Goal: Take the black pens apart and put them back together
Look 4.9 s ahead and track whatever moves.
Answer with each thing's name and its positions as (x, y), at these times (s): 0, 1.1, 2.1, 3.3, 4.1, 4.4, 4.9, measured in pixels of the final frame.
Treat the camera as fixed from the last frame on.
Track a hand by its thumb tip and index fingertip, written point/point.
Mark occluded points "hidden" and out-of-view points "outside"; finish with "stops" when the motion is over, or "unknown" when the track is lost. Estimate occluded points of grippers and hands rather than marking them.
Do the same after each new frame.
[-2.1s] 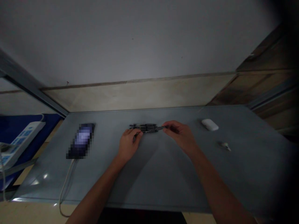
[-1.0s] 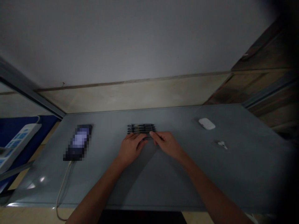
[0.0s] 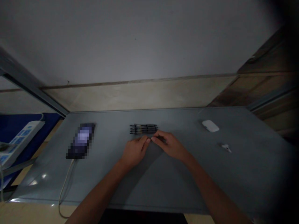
black pen: (150, 138) (150, 140) (150, 143) (144, 136) (146, 138) (147, 138) (148, 139)
left hand: (150, 142)/(149, 142) (149, 142)/(146, 143) (148, 145)/(144, 144) (151, 136)/(147, 146) (152, 138)/(147, 147) (148, 136)/(143, 147) (149, 137)/(145, 148)
right hand: (152, 138)/(155, 143) (151, 138)/(154, 144) (150, 136)/(159, 147) (148, 141)/(149, 147) (149, 142)/(151, 148) (148, 142)/(146, 146) (148, 142)/(149, 148)

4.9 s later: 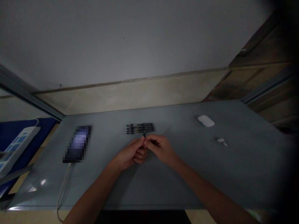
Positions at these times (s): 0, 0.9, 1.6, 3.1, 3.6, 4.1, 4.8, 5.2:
black pen: (144, 138) (143, 139) (144, 139) (122, 126) (115, 128) (115, 128) (117, 135) (117, 135)
black pen: (140, 132) (140, 132) (140, 132) (140, 132) (140, 132) (140, 132) (142, 136) (144, 138)
left hand: (144, 136)/(141, 147) (144, 138)/(145, 150) (144, 140)/(143, 153) (124, 123)/(127, 127) (117, 126)/(116, 125) (118, 126)/(116, 122) (140, 138)/(141, 135) (142, 140)/(142, 137)
right hand: (144, 141)/(145, 147) (143, 142)/(147, 149) (145, 145)/(149, 152) (149, 141)/(152, 146) (150, 131)/(155, 141) (151, 134)/(145, 131) (147, 138)/(145, 137) (147, 140)/(143, 141)

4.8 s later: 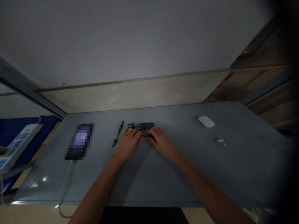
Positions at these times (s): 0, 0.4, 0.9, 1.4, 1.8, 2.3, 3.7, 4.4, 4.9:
black pen: (143, 135) (145, 137) (143, 134) (144, 135) (145, 134) (144, 134) (137, 133) (140, 135) (138, 138)
black pen barrel: hidden hidden hidden hidden hidden hidden (167, 123) (154, 123) (154, 123)
left hand: (140, 137)/(142, 134) (143, 139)/(143, 136) (141, 135)/(142, 134) (142, 135)/(143, 135) (142, 134)/(143, 135) (144, 137)/(143, 138) (141, 133)/(137, 140) stops
right hand: (148, 137)/(146, 136) (147, 139)/(144, 140) (147, 135)/(145, 135) (147, 134)/(146, 134) (148, 133)/(146, 131) (147, 134)/(144, 129) (163, 119)/(164, 125) (155, 125)/(147, 127) (147, 134)/(146, 140)

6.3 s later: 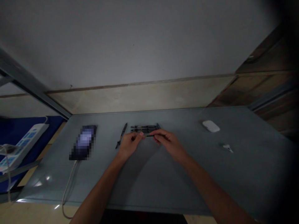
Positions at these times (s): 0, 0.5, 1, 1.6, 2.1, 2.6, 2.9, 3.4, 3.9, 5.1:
left hand: (143, 133)/(143, 140) (144, 133)/(145, 139) (144, 134)/(144, 142) (143, 133)/(143, 142) (147, 137)/(144, 138) (147, 137)/(145, 140) (145, 133)/(145, 143) (147, 136)/(146, 141) (148, 138)/(146, 143) (149, 139)/(146, 144)
right hand: (154, 134)/(150, 134) (155, 131)/(149, 134) (156, 131)/(152, 138) (158, 129)/(153, 138) (163, 125)/(154, 137) (163, 125)/(153, 135) (162, 126)/(154, 139) (161, 126)/(152, 137) (161, 127)/(150, 136) (164, 126)/(151, 138)

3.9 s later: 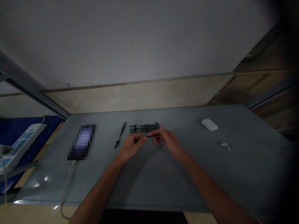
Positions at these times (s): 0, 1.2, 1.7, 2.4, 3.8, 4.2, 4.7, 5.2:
left hand: (147, 137)/(145, 142) (149, 139)/(145, 143) (148, 139)/(145, 144) (149, 139)/(144, 142) (144, 136)/(145, 138) (146, 137)/(143, 143) (145, 138)/(143, 144) (139, 133)/(138, 140)
right hand: (160, 126)/(149, 136) (163, 125)/(150, 137) (163, 125)/(150, 139) (163, 124)/(148, 136) (168, 124)/(153, 136) (167, 124)/(153, 137) (148, 138)/(141, 132) (147, 142)/(144, 129)

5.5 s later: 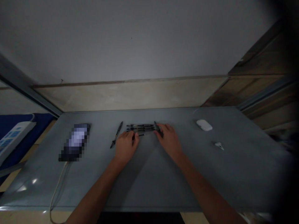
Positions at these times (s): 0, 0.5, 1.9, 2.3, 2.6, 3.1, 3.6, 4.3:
black pen: (135, 136) (136, 136) (144, 141) (146, 142) (144, 140) (142, 140) (142, 141) (144, 136)
black pen barrel: (158, 128) (164, 123) hidden hidden hidden hidden hidden hidden
left hand: (137, 134)/(135, 140) (136, 133)/(134, 139) (146, 144)/(145, 139) (147, 145)/(146, 141) (142, 139)/(139, 141) (138, 135)/(135, 140) (138, 135)/(134, 141) (141, 136)/(138, 141)
right hand: (155, 130)/(155, 126) (160, 125)/(161, 125) (146, 136)/(152, 149) (147, 136)/(154, 146) (146, 137)/(149, 142) (145, 140)/(147, 140) (145, 142)/(147, 145) (147, 137)/(146, 139)

